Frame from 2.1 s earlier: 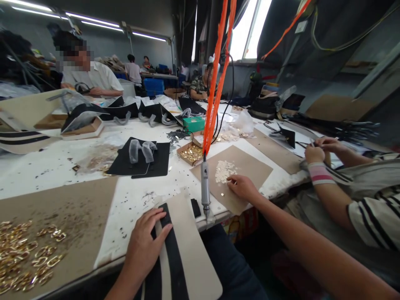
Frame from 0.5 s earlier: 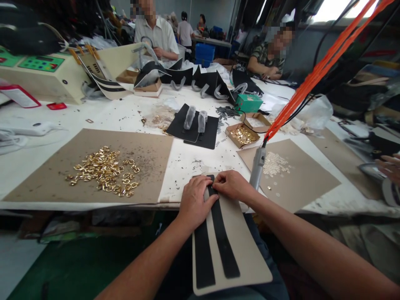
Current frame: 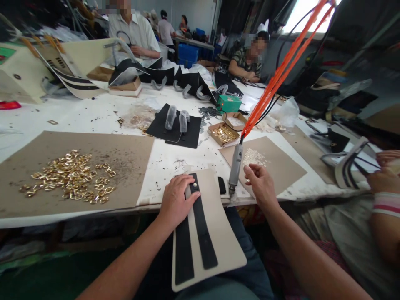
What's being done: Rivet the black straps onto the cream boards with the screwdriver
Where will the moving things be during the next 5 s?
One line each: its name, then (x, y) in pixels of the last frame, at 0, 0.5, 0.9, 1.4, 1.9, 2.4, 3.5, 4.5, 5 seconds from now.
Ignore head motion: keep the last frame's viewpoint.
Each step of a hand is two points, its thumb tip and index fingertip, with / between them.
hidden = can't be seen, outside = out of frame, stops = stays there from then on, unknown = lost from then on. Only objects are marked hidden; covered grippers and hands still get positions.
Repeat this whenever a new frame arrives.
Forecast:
cream board with black straps: (203, 225) (203, 225) (204, 226) (203, 233) (203, 230) (204, 229) (201, 223) (155, 220) (152, 239)
grey electric screwdriver: (236, 168) (235, 165) (217, 149) (207, 152) (206, 154) (203, 148) (238, 169) stops
left hand: (196, 192)/(195, 183) (196, 192)/(196, 183) (198, 195)/(196, 184) (198, 195)/(196, 184) (199, 193)/(196, 182) (198, 195)/(197, 183) (198, 191)/(196, 180) (175, 273)/(146, 216) unknown
right hand: (245, 167)/(247, 167) (231, 164)/(230, 163) (202, 150)/(204, 155) (185, 161)/(191, 165) (185, 168)/(192, 170) (187, 155)/(195, 167) (251, 191)/(251, 177) (172, 237)/(142, 234) (95, 198)/(93, 193)

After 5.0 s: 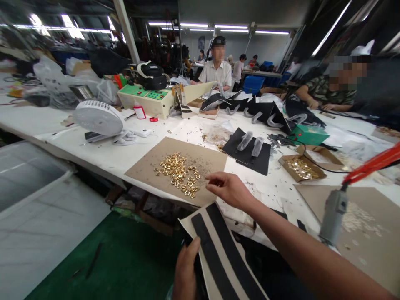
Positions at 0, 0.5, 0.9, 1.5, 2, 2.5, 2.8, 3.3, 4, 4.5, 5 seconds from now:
cream board with black straps: (253, 244) (237, 254) (227, 260) (254, 284) (260, 293) (256, 288) (260, 294) outside (298, 298) (287, 260) (284, 250)
small round washer: hidden hidden hidden hidden hidden outside outside outside outside (294, 287) (294, 281)
gold metal buckle: hidden (198, 174) (217, 181) (273, 208) (273, 210) (271, 210) (274, 214) (278, 213) (284, 212) hidden hidden
right hand: (207, 189)/(203, 184) (198, 177)/(200, 177) (218, 181)/(220, 182) (272, 213)/(273, 215) (275, 215)/(271, 212) (273, 213)/(269, 213) (276, 216)/(270, 214) (309, 244)/(288, 241) (295, 242)/(290, 247) (284, 210)/(285, 218) (282, 209)/(281, 214)

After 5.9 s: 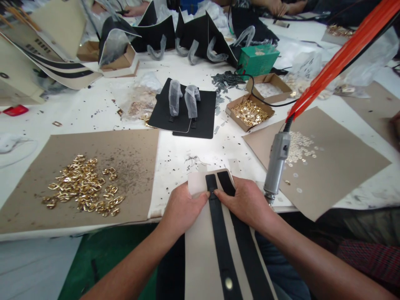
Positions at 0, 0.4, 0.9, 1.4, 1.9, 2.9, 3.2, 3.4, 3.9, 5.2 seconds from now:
cream board with black straps: (222, 238) (226, 256) (237, 261) (231, 256) (223, 252) (226, 253) (225, 253) (224, 255) (222, 254) (227, 251)
grey electric screwdriver: (277, 165) (277, 165) (277, 165) (277, 165) (277, 165) (277, 165) (277, 165) (277, 165) (277, 165) (231, 173)
small round washer: (229, 283) (227, 282) (222, 267) (223, 269) (224, 270) (226, 277) (227, 277) (226, 275) (226, 272) (226, 284)
small round washer: hidden hidden hidden hidden (291, 164) (209, 194) (210, 192) (210, 192) (212, 197) (211, 197)
left hand: (207, 192)/(208, 189) (211, 197)/(208, 178) (215, 198)/(211, 188) (213, 198)/(211, 190) (213, 200)/(211, 192) (214, 205)/(211, 196) (215, 205)/(211, 196) (215, 205)/(212, 196) (214, 201)/(212, 194) (217, 206)/(213, 196)
right hand: (218, 191)/(220, 189) (218, 190)/(220, 188) (276, 191)/(271, 181) (294, 167)/(288, 166) (296, 166)/(290, 169) (213, 195)/(214, 198) (215, 195)/(215, 197) (215, 195)/(215, 197) (286, 173)/(289, 163) (198, 184)/(209, 190)

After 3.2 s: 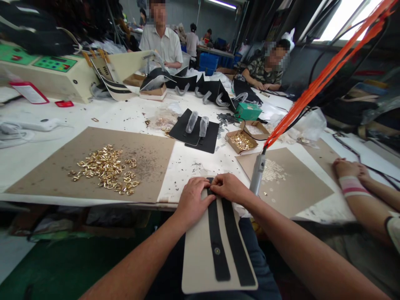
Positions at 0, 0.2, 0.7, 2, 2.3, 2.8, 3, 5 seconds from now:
cream board with black straps: (217, 235) (216, 235) (215, 231) (218, 238) (217, 239) (216, 237) (217, 236) (367, 140)
grey electric screwdriver: (258, 175) (258, 175) (258, 175) (232, 159) (228, 160) hidden hidden (253, 175)
left hand: (213, 197)/(212, 188) (213, 197)/(212, 188) (213, 194)/(212, 186) (215, 196)/(213, 188) (215, 195)/(214, 186) (215, 195)/(213, 186) (214, 197)/(214, 188) (197, 183)/(197, 188)
right hand: (214, 189)/(214, 191) (214, 189)/(214, 191) (263, 177)/(266, 174) (211, 165)/(216, 172) (207, 172)/(213, 176) unknown

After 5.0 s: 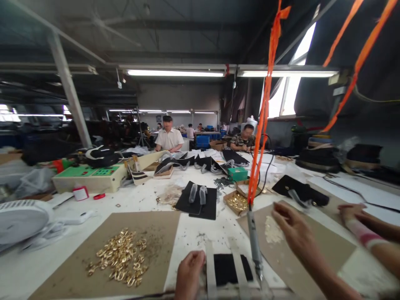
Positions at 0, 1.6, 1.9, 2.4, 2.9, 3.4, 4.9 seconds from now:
cream board with black straps: (204, 203) outside outside outside outside outside outside
gold metal buckle: hidden hidden hidden (160, 257) (220, 249) (222, 262) (223, 263)
left hand: (205, 251)/(207, 260) outside unknown
right hand: (275, 211)/(275, 203) (146, 252)/(140, 250) (146, 250)/(141, 256) (166, 256)/(159, 258) (220, 249)/(217, 250) (225, 267)/(224, 271) (228, 260)/(223, 252)

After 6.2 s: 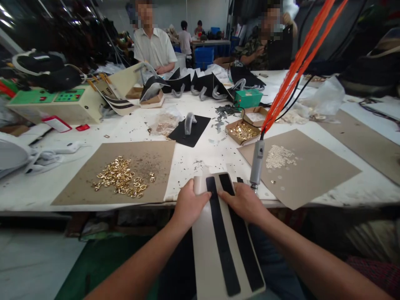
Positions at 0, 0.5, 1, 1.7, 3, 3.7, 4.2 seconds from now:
cream board with black straps: (225, 233) (222, 222) (221, 219) (220, 225) (218, 221) (220, 210) (220, 208)
left hand: (210, 193)/(206, 186) (209, 183)/(205, 176) (207, 182)/(202, 177) (216, 188)/(214, 179) stops
right hand: (220, 192)/(222, 200) (217, 182)/(220, 185) (218, 181)/(219, 183) (217, 180)/(220, 178) (274, 179)/(270, 176) (289, 164)/(285, 162) (289, 165)/(287, 166)

